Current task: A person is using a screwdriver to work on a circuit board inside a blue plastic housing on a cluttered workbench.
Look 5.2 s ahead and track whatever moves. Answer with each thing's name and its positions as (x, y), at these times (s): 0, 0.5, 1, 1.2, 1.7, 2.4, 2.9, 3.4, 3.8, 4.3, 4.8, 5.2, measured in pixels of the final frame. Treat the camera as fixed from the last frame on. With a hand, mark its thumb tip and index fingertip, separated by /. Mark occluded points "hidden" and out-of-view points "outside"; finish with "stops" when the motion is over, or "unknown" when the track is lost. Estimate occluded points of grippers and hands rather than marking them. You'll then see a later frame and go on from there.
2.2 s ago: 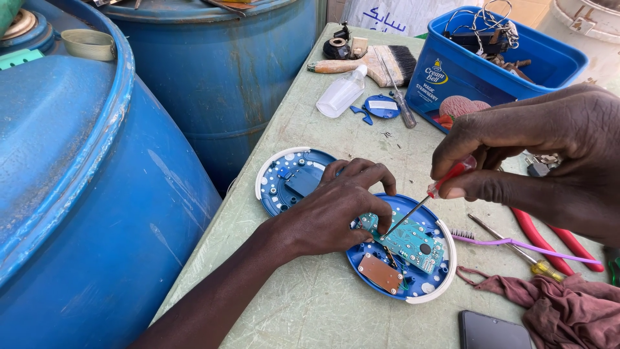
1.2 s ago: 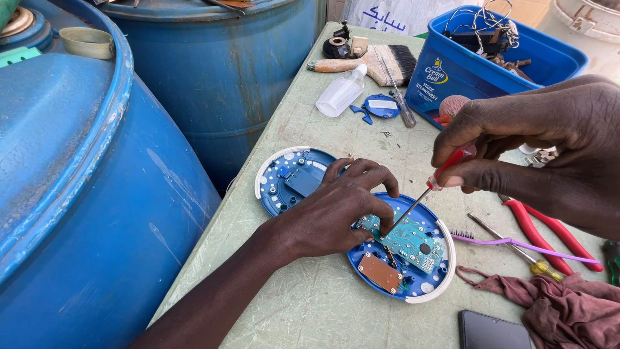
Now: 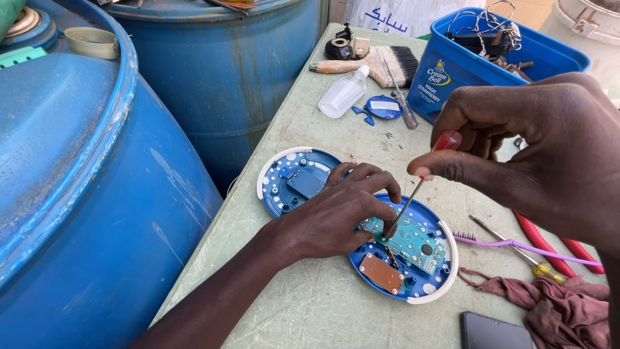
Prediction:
red-handled screwdriver: (423, 178) (413, 178) (412, 171) (408, 171) (417, 177) (448, 157) (433, 151) (425, 154) (425, 153) (420, 155) (414, 150) (419, 146)
left hand: (369, 234)/(384, 240) (366, 233)/(386, 239) (369, 233)/(387, 239) (368, 232)/(387, 238) (367, 232)/(383, 239) (368, 232)/(400, 215) (371, 234)/(391, 198) (371, 236)/(386, 207) stops
right hand: (405, 175)/(449, 167) (409, 169)/(407, 156) (396, 156)/(416, 140) (394, 156)/(410, 146) (402, 168)/(422, 163) (449, 140)/(455, 140) (423, 143)/(438, 145) (411, 150)/(428, 148) (414, 149)/(430, 145) (415, 146)/(423, 143) (403, 134)/(420, 137) (411, 126)/(425, 131)

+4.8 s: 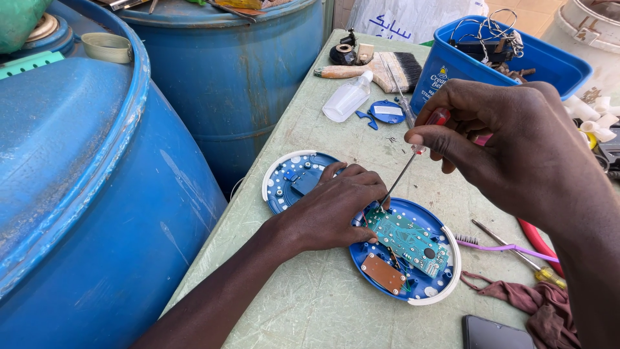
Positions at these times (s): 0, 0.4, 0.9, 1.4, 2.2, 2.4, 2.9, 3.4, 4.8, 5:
red-handled screwdriver: (415, 154) (420, 151) (415, 159) (413, 159) (413, 160) (402, 170) (405, 166) (554, 124) (453, 245) (451, 228)
left hand: (373, 241)/(383, 213) (373, 241)/(386, 209) (373, 241)/(387, 213) (373, 240)/(388, 214) (373, 241)/(387, 214) (374, 241)/(388, 214) (374, 239)/(387, 214) (377, 246)/(388, 214) (307, 150)/(309, 140) (298, 154)/(298, 155)
right hand: (404, 139)/(420, 142) (411, 131)/(425, 136) (407, 137)/(421, 147) (404, 139)/(418, 149) (402, 145)/(415, 153) (407, 156)/(399, 154) (402, 146)/(410, 161) outside/(601, 78) (423, 253)/(447, 257) (429, 231)/(443, 241)

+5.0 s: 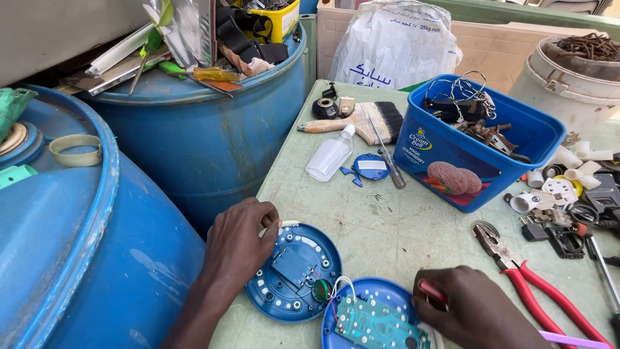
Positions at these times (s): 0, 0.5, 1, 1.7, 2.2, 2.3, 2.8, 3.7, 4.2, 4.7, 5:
red-handled screwdriver: (440, 297) (450, 288) (459, 293) (386, 274) (373, 266) (371, 264) (363, 259) (371, 263) (368, 277) (365, 268) (366, 263)
small round green component with white wires: (322, 289) (322, 289) (322, 289) (322, 289) (319, 278) (317, 278) (319, 278) (318, 273) (322, 282) (318, 284) (317, 280)
left hand: (277, 223)/(277, 223) (280, 223)/(278, 224) (283, 216)/(281, 210) (318, 257)/(323, 259) (311, 261)/(326, 256) (315, 263)/(331, 259) (324, 276)/(330, 271) (318, 273)/(334, 260) (326, 269)/(334, 262) (323, 269)/(320, 260) (311, 263)/(319, 261)
right hand: (417, 301)/(433, 313) (416, 289)/(417, 293) (427, 297)/(439, 314) (355, 279)/(346, 261) (355, 268)/(352, 275) (357, 269)/(352, 273) (350, 262)/(356, 269) (350, 277)/(352, 278) (352, 281)/(351, 280) (333, 283)/(329, 272) (338, 280)/(336, 274)

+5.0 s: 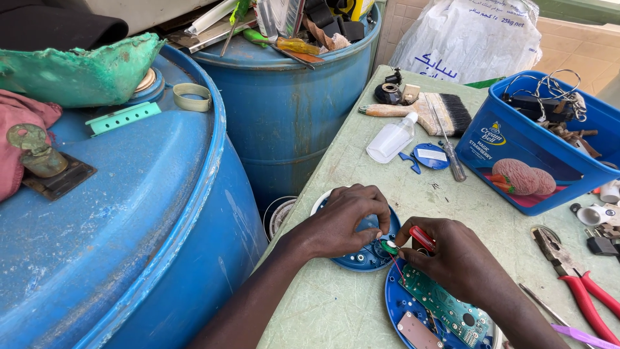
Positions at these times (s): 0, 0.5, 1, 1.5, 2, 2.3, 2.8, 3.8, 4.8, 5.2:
red-handled screwdriver: (429, 243) (428, 245) (424, 252) (418, 251) (418, 250) (419, 253) (418, 254) (415, 245) (419, 239) (415, 239)
left hand: (376, 234)/(385, 233) (374, 241)/(380, 240) (373, 238)/(383, 238) (376, 236)/(382, 237) (381, 250)/(390, 243) (382, 249)/(385, 244) (383, 251)/(394, 243) (382, 250)/(387, 241) stops
right hand: (399, 254)/(397, 249) (403, 252)/(397, 247) (403, 251)/(401, 246) (393, 251)/(395, 260) (398, 252)/(387, 258) (399, 254)/(389, 257) (403, 257)/(401, 252) (393, 246)/(391, 243) (394, 249)/(394, 244) (392, 248)/(389, 239)

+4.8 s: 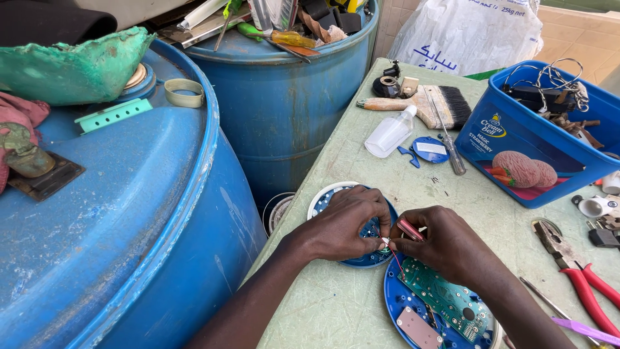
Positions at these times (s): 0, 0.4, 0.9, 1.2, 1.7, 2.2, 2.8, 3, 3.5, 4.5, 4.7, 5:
red-handled screwdriver: (417, 235) (413, 235) (446, 228) (498, 246) (564, 280) (581, 285) outside (615, 302) (577, 305) (510, 334) (500, 337) (494, 339)
small round green component with white wires: (386, 245) (385, 246) (386, 246) (388, 246) (385, 246) (385, 244) (400, 245) hidden hidden hidden hidden hidden
left hand: (380, 244)/(381, 238) (381, 244)/(381, 238) (383, 246)/(386, 242) (385, 247)/(387, 244) (382, 244)/(386, 239) (374, 239)/(392, 232) (416, 225)/(423, 216) (424, 228)/(430, 219) (414, 237)/(434, 229) (447, 307)/(451, 311) (441, 302)/(445, 311) (442, 301)/(446, 309)
right hand: (392, 245)/(392, 240) (390, 245)/(387, 235) (412, 228)/(412, 232) (449, 241)/(452, 255) (507, 266)/(502, 275) (523, 268)/(522, 282) (573, 272)/(566, 283) (568, 278)/(559, 286) (536, 287)/(530, 289) (465, 324)/(444, 316) (451, 326)/(436, 318) (447, 329)/(435, 317)

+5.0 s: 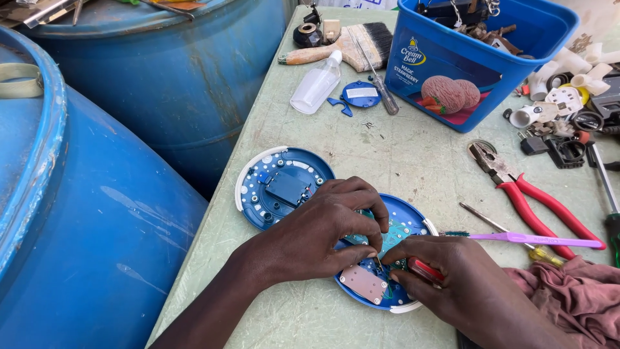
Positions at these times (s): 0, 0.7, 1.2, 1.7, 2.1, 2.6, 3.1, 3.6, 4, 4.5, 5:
red-handled screwdriver: (434, 275) (434, 274) (433, 271) (413, 271) (411, 270) (429, 269) (427, 273) (423, 273) (413, 273) (412, 267) (409, 264)
thin black and yellow wires: (379, 264) (379, 261) (378, 262) (374, 267) (374, 263) (374, 264) (373, 266) (372, 266) (366, 265) stops
left hand: (372, 253)/(375, 260) (374, 250)/(374, 257) (380, 255)/(381, 258) (377, 276)/(381, 268) (375, 268)/(373, 269) (371, 267)/(370, 266) (368, 268)/(370, 266) (366, 269)/(361, 259) (356, 256)/(359, 266) (343, 252)/(358, 267) (340, 251)/(353, 265)
right hand: (389, 278)/(378, 268) (388, 277)/(380, 271) (383, 279)/(372, 271) (379, 276)/(382, 271) (379, 275)/(381, 271) (387, 271)/(376, 272) (391, 276)/(379, 279) (387, 277)/(376, 278) (377, 276)/(380, 278) (373, 273)/(380, 278) (373, 272)/(380, 277)

